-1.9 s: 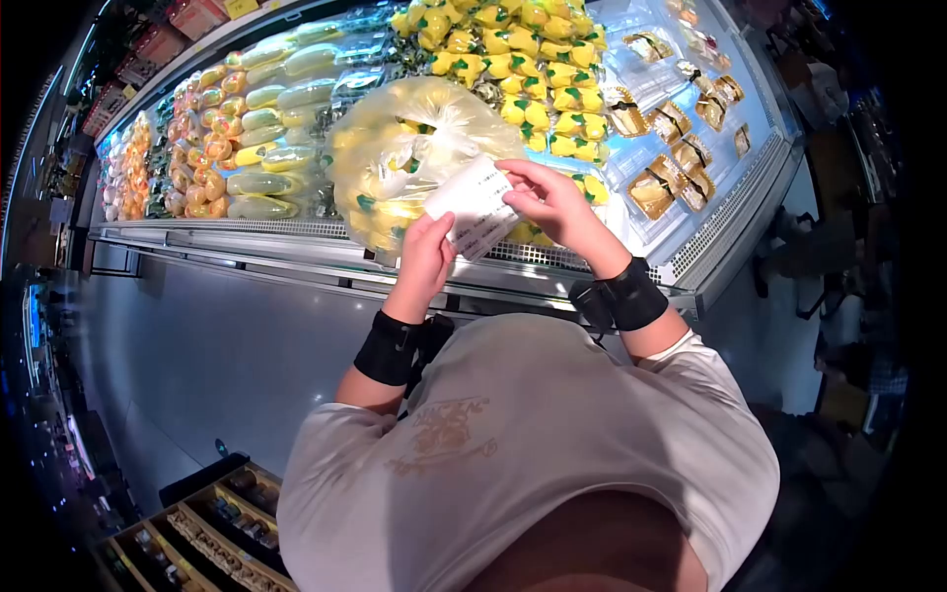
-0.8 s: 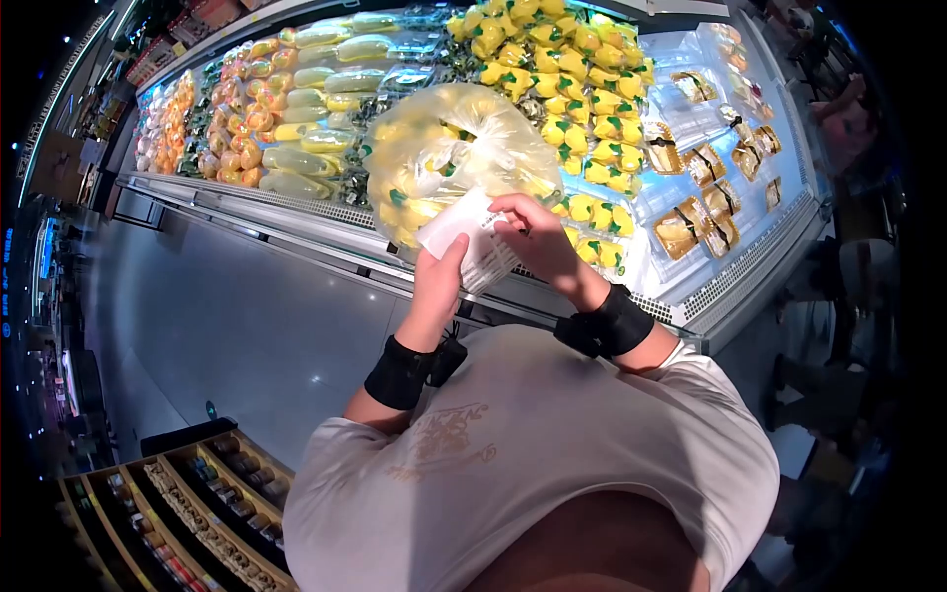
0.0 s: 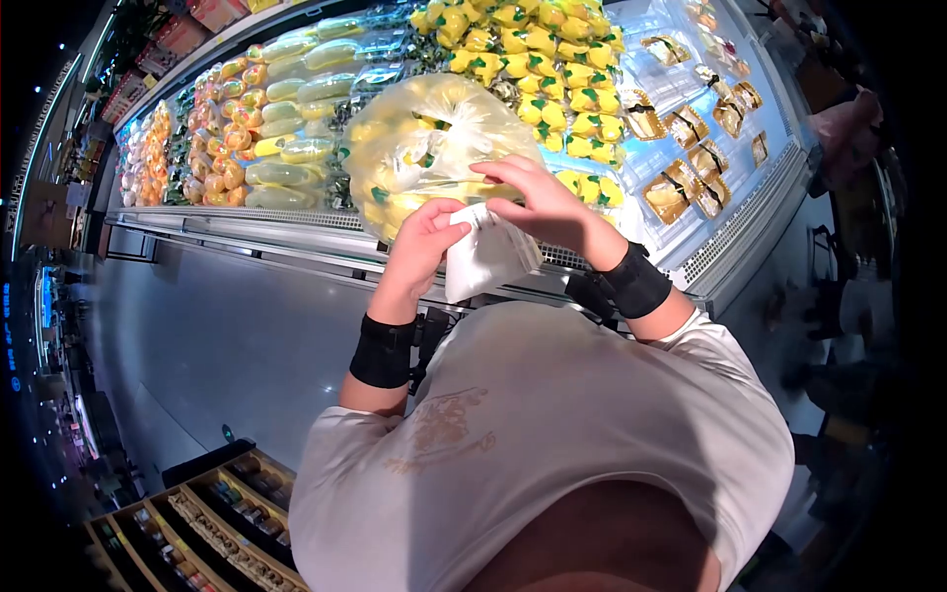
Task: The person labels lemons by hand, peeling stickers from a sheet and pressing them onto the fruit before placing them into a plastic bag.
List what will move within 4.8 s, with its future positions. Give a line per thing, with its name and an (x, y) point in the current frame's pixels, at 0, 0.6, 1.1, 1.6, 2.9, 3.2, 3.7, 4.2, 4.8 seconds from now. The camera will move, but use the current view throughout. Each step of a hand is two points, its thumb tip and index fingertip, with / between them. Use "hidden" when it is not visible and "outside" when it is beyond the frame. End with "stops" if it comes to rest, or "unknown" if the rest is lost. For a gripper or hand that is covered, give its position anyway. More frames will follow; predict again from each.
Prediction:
white sheet of barcode labels: (488, 255) (503, 224) (514, 255) (498, 219) (564, 274) (568, 286) (578, 302) (585, 296) (603, 282)
left hand: (471, 223)/(471, 207) (497, 214)/(485, 183) (500, 222)/(500, 207) (480, 222)/(470, 198) (459, 105)/(450, 105) (457, 105)/(446, 106) (454, 119)/(448, 121) (450, 123)/(443, 121) (408, 124)/(376, 88)
right hand: (492, 204)/(474, 182) (511, 217)/(509, 195) (521, 218)/(520, 208) (538, 200)/(528, 163) (555, 224)/(552, 214) (557, 231)/(554, 221) (573, 241)/(571, 232) (588, 242)/(587, 232) (610, 223)/(606, 217)

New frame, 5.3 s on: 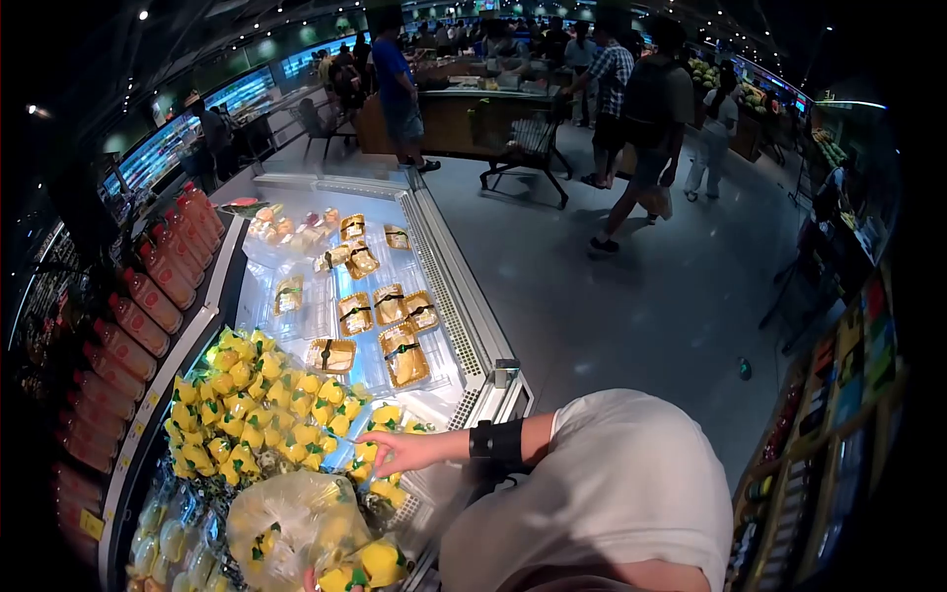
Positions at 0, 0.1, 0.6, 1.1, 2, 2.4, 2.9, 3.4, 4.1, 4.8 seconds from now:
white sheet of barcode labels: (429, 485) (434, 500) (427, 488) (428, 490) outside outside outside outside outside (483, 547)
wrapped pack of lemons with green leaf print: (363, 570) (385, 568) (385, 518) (409, 529) outside outside outside outside outside (465, 589)
small barcode sticker: hidden hidden hidden (316, 480) outside outside outside outside outside (436, 582)
left hand: (352, 586)/(329, 578) (365, 577)/(333, 569) (395, 532)/(371, 526) (384, 556)/(366, 540) outside outside outside outside outside (474, 578)/(397, 575)
right hand: (380, 471)/(358, 437) (380, 492)/(353, 450) (351, 480)/(337, 464) (382, 508)/(326, 479) outside outside outside outside outside (451, 578)/(431, 574)

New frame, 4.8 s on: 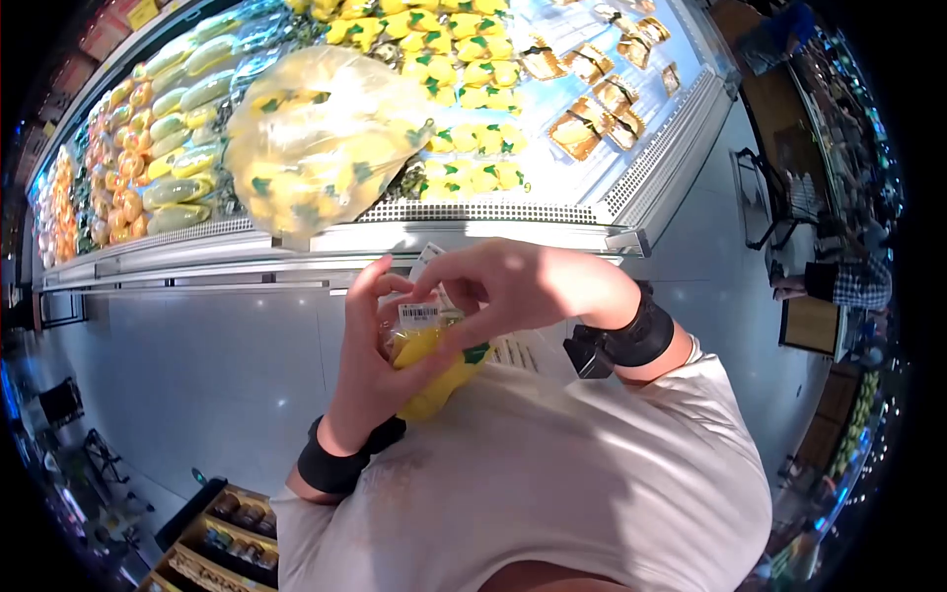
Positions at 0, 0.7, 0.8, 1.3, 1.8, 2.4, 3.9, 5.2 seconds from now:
white sheet of barcode labels: (521, 349) (558, 243) (560, 224) (528, 223) (521, 218) hidden (429, 155) (470, 237)
wrapped pack of lemons with green leaf print: (432, 360) (511, 210) (508, 190) (497, 193) (483, 193) (476, 198) hidden (454, 188)
left hand: (451, 359)/(393, 255) (503, 179)/(496, 193) (494, 164)/(482, 172) (503, 186)/(485, 186) (488, 171)/(479, 173) (307, 241)/(309, 242) (265, 121)/(272, 114) (305, 119)/(291, 121)
right hand: (446, 334)/(427, 299) (537, 186)/(535, 191) (537, 166)/(535, 175) (518, 181)/(511, 184) (498, 184)/(510, 178) (495, 202)/(498, 192) (547, 49)/(523, 35) (489, 203)/(489, 198)

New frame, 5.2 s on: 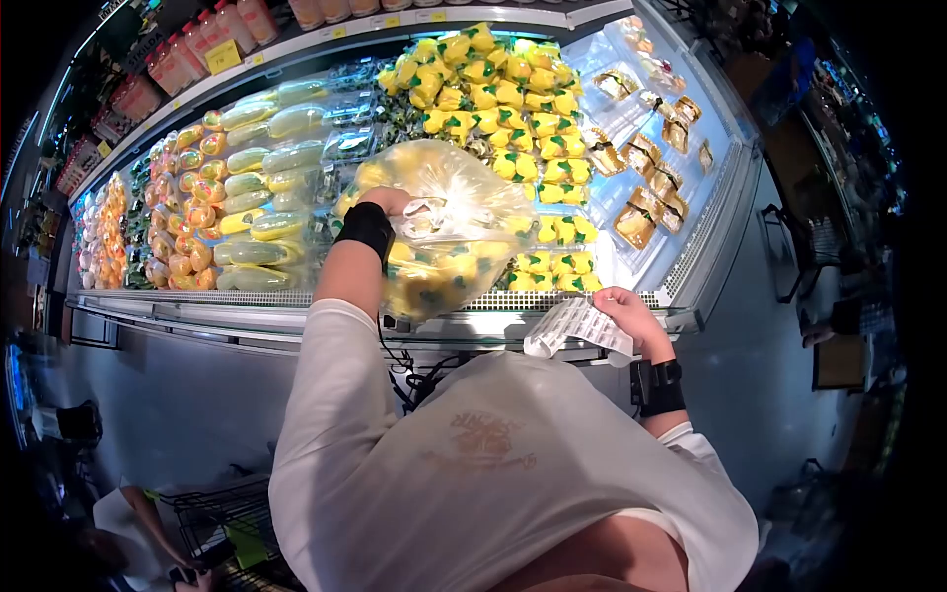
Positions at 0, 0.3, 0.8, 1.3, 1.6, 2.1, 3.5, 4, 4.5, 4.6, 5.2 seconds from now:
white sheet of barcode labels: (580, 327) (610, 315) (604, 318) (601, 313) (595, 317) (614, 318) (617, 339) (613, 339) (611, 333) (614, 334) (593, 280)
wrapped pack of lemons with green leaf print: hidden hidden (428, 183) (427, 196) (418, 202) (408, 210) (402, 212) (404, 211) (407, 179) (415, 172) (546, 295)
left hand: (424, 210)/(404, 208) (439, 218)/(423, 203) (427, 188)/(427, 164) (411, 203)/(417, 170) (427, 200)/(402, 190) (412, 205)/(387, 217) (394, 229)/(373, 229) (406, 229)/(388, 234) (398, 184)/(393, 182) (397, 160)/(390, 165) (506, 263)/(509, 262)
right hand: (597, 299)/(594, 295) (625, 293)/(619, 266) (608, 293)/(605, 285) (603, 290)/(601, 283) (595, 292)/(592, 284) (618, 294)/(615, 285) (625, 313)/(621, 305) (621, 312)/(614, 304) (621, 309)/(615, 294) (627, 306)/(620, 290) (599, 306)/(597, 266)

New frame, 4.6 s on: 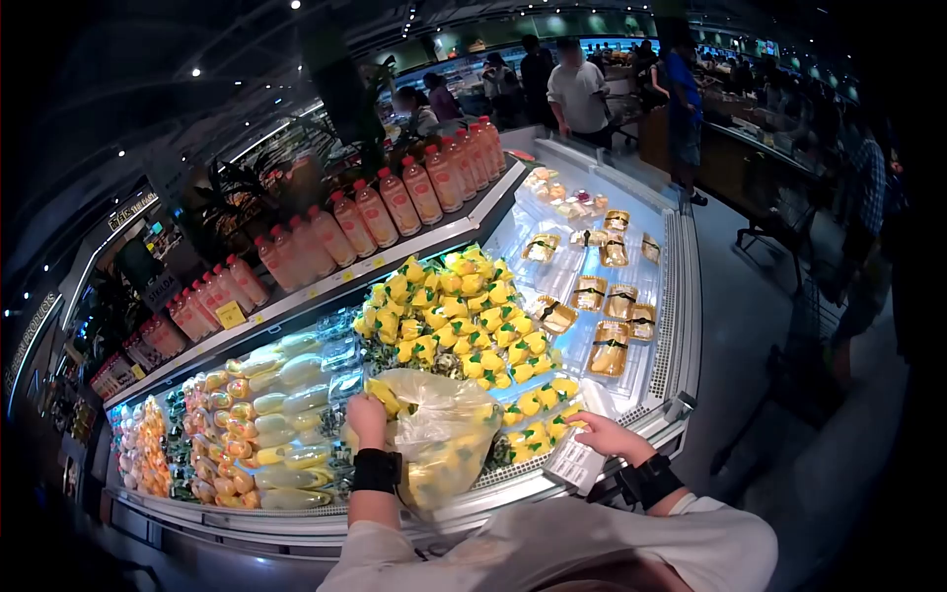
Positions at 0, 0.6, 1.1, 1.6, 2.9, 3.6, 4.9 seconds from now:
white sheet of barcode labels: (577, 462) (531, 430) hidden hidden (518, 446) (481, 442) (494, 438)
wrapped pack of lemons with green leaf print: (386, 398) (465, 456) (483, 474) (466, 474) (466, 483) (460, 478) (485, 481)
left hand: (370, 393)/(368, 397) (426, 444)/(431, 443) (449, 461)/(448, 445) (478, 477)/(467, 455) (469, 497)/(474, 460) (473, 491)/(452, 453) (501, 497)/(481, 464)
right hand: (577, 436)/(569, 426) (543, 448)/(531, 419) (491, 481)/(475, 460) (482, 480)/(467, 461) (533, 418)/(514, 408) (510, 432)/(504, 429) (523, 420)/(523, 415)

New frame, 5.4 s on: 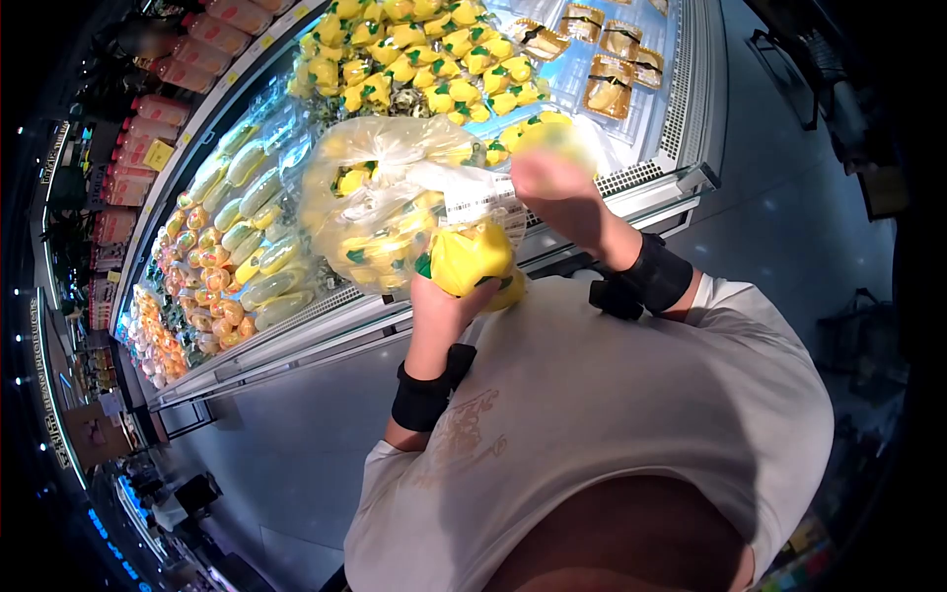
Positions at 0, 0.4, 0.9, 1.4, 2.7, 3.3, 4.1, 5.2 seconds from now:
white sheet of barcode labels: (482, 204) (509, 231) (521, 234) hidden hidden hidden hidden hidden
wrapped pack of lemons with green leaf print: (473, 262) (470, 259) (477, 257) (467, 259) (464, 248) (479, 249) (488, 263) (499, 257)
small barcode sticker: (503, 186) (526, 141) (475, 151) (473, 145) (450, 176) (463, 132) (441, 200) (470, 207)
left hand: (498, 280)/(471, 240) (491, 268)/(471, 232) (495, 266)/(482, 230) (413, 222)/(456, 223) (411, 211)/(458, 214) (443, 221)/(468, 230) (467, 227)/(487, 235) (483, 227)/(498, 237)
right hand: (520, 176)/(524, 173) (525, 147)/(532, 138) (484, 193)/(480, 151) (473, 192)/(479, 145) (459, 178)/(468, 175) (473, 172)/(467, 135) (452, 212)/(461, 204) (473, 203)/(469, 198)

